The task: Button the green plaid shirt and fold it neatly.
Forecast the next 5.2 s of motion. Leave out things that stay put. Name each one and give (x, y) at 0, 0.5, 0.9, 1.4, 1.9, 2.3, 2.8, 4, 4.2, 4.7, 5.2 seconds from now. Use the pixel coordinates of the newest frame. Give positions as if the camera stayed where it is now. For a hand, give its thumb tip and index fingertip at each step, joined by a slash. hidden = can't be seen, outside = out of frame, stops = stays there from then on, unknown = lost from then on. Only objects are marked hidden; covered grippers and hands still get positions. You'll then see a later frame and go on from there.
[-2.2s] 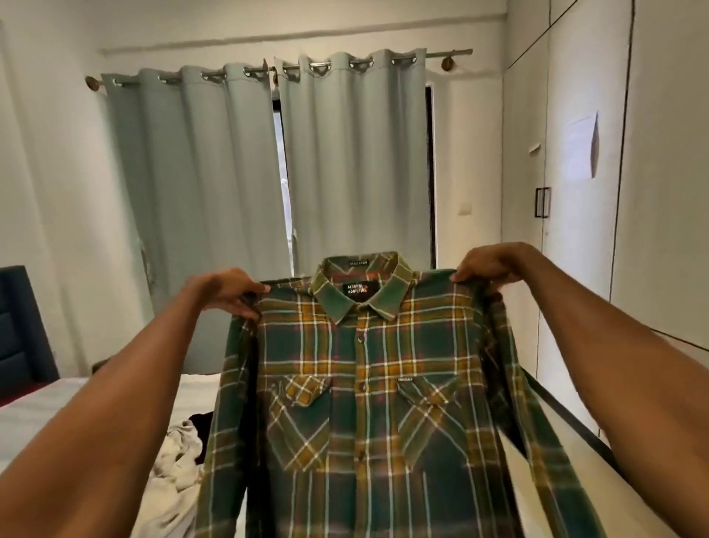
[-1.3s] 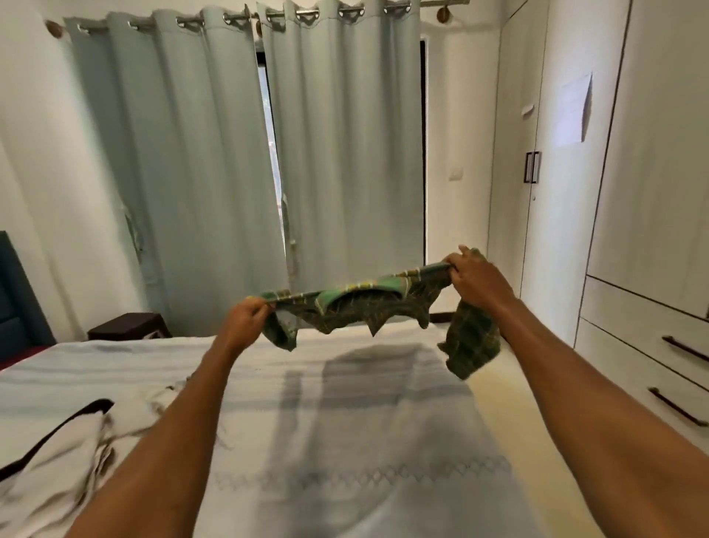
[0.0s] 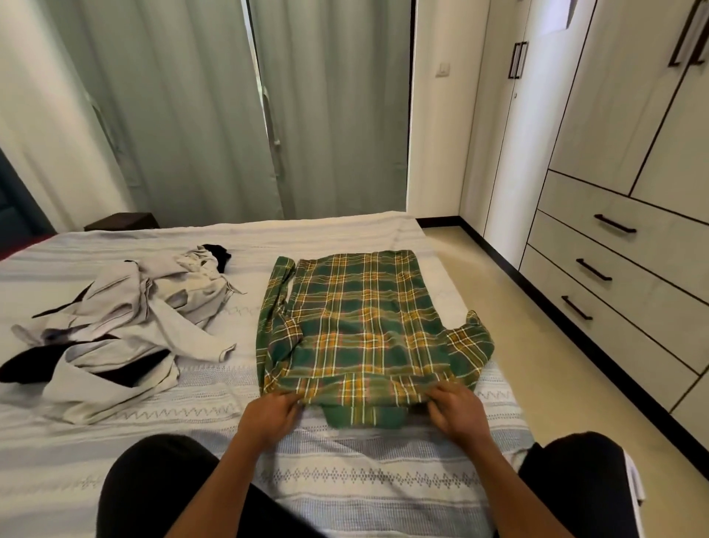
green plaid shirt: (360, 331) (364, 328) (360, 320) (355, 312) (350, 301) (330, 287) (303, 293) (285, 307) (292, 308) (348, 327) (352, 334)
left hand: (301, 402)/(300, 400) (285, 368)/(285, 380) (249, 347)/(255, 347) (276, 276)/(272, 278) (255, 260)/(261, 269) (192, 231)/(203, 231) (41, 232)/(50, 233) (7, 357)/outside (47, 356)/(56, 341) (245, 394)/(251, 384) (260, 419)/(256, 413)
right hand: (427, 402)/(421, 398) (385, 375)/(387, 384) (308, 337)/(304, 335) (297, 287)/(292, 289) (278, 272)/(277, 276) (220, 224)/(218, 223) (104, 223)/(95, 220) (85, 317)/(68, 315) (130, 317)/(116, 324) (275, 375)/(291, 372) (293, 417)/(303, 414)

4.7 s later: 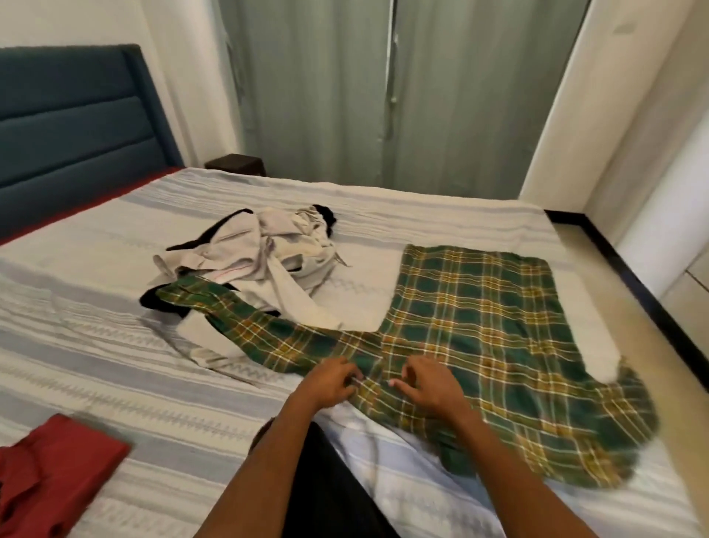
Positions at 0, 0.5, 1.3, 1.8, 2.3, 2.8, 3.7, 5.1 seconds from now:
green plaid shirt: (482, 349) (489, 361) (487, 362) (504, 368) (500, 360) (514, 354) (523, 349) (500, 356)
left hand: (354, 389)/(359, 378) (371, 425)/(365, 415) (606, 483)/(583, 454) (617, 470)/(617, 481) (679, 407)/(669, 398) (702, 399)/(690, 409) (702, 392)/outside (602, 401)/(594, 392)
right hand: (391, 381)/(406, 381) (410, 438)/(416, 435) (648, 454)/(644, 457) (662, 437)/(654, 454) (704, 463)/(684, 465) (704, 464)/(689, 460) outside/(689, 434) (696, 456)/(689, 444)

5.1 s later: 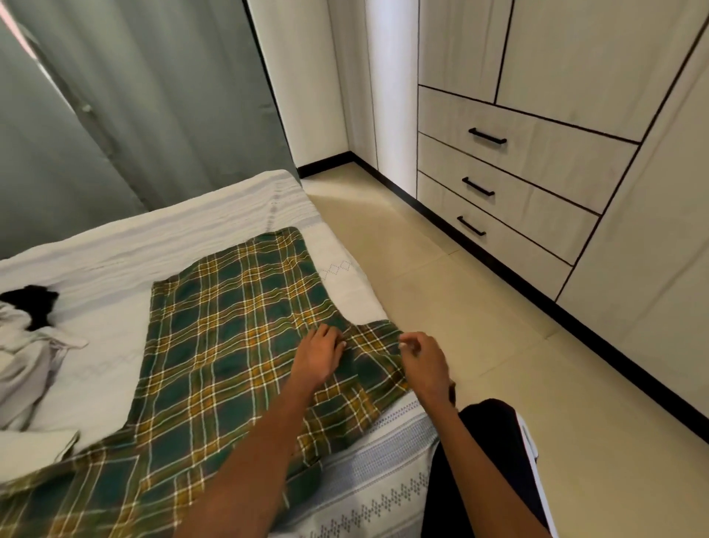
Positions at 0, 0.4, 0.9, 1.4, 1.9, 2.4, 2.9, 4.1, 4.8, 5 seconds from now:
green plaid shirt: (238, 366) (239, 372) (236, 370) (262, 351) (267, 337) (246, 347) (222, 354) (214, 382) (201, 385) (203, 384)
left hand: (344, 342)/(341, 335) (338, 401)/(323, 363) (294, 348)/(300, 334) (281, 270)/(299, 248) (297, 242)/(298, 240) (272, 238)/(270, 237) (230, 264)/(233, 254) (280, 339)/(281, 340) (242, 351)/(249, 348) (237, 362)/(243, 358)
right hand: (403, 348)/(397, 341) (353, 432)/(352, 427) (325, 335)/(327, 338) (308, 275)/(314, 277) (310, 290)/(325, 290) (295, 293)/(296, 291) (244, 328)/(242, 314) (332, 372)/(359, 371) (247, 450)/(227, 435) (232, 480)/(227, 457)

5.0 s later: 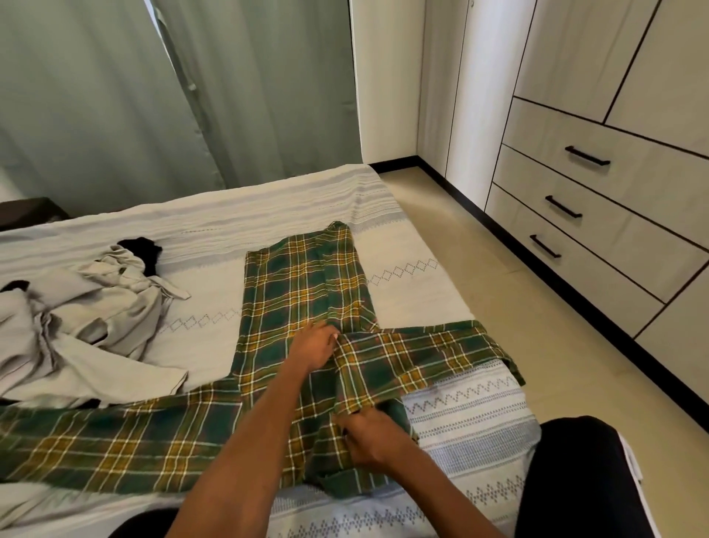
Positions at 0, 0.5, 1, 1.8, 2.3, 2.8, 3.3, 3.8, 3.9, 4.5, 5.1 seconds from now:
green plaid shirt: (310, 349) (306, 353) (309, 357) (308, 349) (304, 353) (307, 349) (318, 333) (340, 328) (342, 337) (312, 338) (314, 327)
left hand: (335, 337)/(338, 334) (329, 348)/(329, 338) (337, 349)/(326, 338) (319, 337)/(318, 338) (390, 335)/(390, 324) (452, 329)/(445, 322) (469, 326)/(469, 328) (434, 236)/(430, 236) (411, 215)/(410, 216) (299, 191)/(299, 197) (315, 245)/(316, 250)
right hand: (342, 442)/(333, 420) (355, 391)/(343, 386) (345, 408)/(352, 382) (351, 329)/(353, 325) (447, 332)/(440, 316) (513, 368)/(507, 380) (503, 334)/(502, 335) (468, 229)/(464, 218) (450, 209)/(444, 203) (341, 181)/(330, 178) (342, 233)/(343, 234)

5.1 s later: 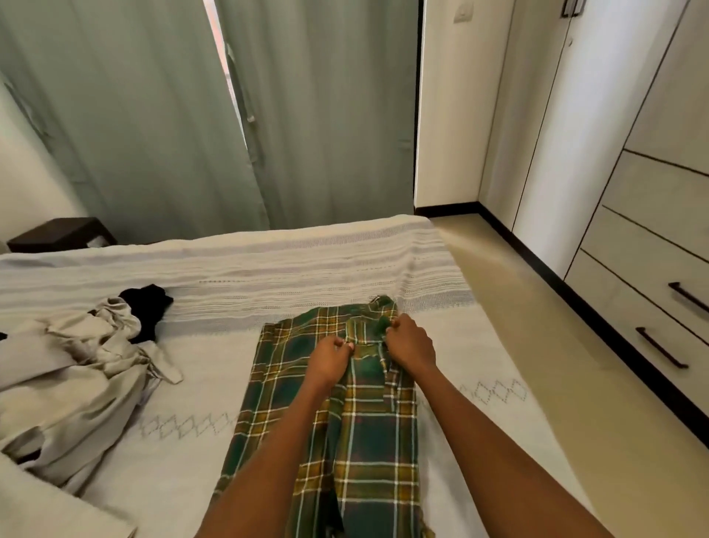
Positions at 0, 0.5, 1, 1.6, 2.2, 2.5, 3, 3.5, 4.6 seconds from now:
green plaid shirt: (332, 477) (338, 470) outside outside outside outside outside outside outside
left hand: (351, 343)/(350, 349) (353, 332)/(341, 335) (344, 449)/(344, 459) (341, 527)/(346, 535) (292, 530)/outside (298, 529)/outside outside/(278, 528) outside outside
right hand: (391, 329)/(392, 328) (386, 319)/(394, 318) (395, 437)/(407, 444) outside outside outside outside outside outside

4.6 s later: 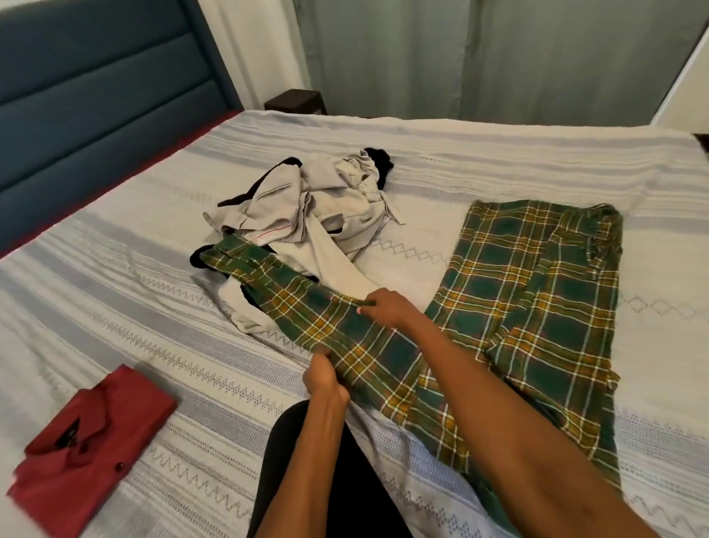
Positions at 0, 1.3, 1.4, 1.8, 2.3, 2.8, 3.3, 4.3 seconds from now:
green plaid shirt: (515, 338) (560, 371) (559, 373) (564, 373) (558, 374) (552, 367) (541, 332) (545, 300)
left hand: (336, 347)/(336, 352) (612, 479)/(598, 490) (613, 478)/(600, 489) (586, 459)/(588, 475) (522, 490)/(513, 432) (508, 349)/(509, 338) (513, 225)/(509, 224) (517, 196)/(511, 195)
right hand: (359, 311)/(367, 312) (599, 366)/(581, 370) (592, 364)/(582, 367) (591, 374)/(586, 348) (556, 420)/(574, 381) (540, 346)/(540, 341) (537, 234)/(529, 232) (541, 204)/(536, 200)

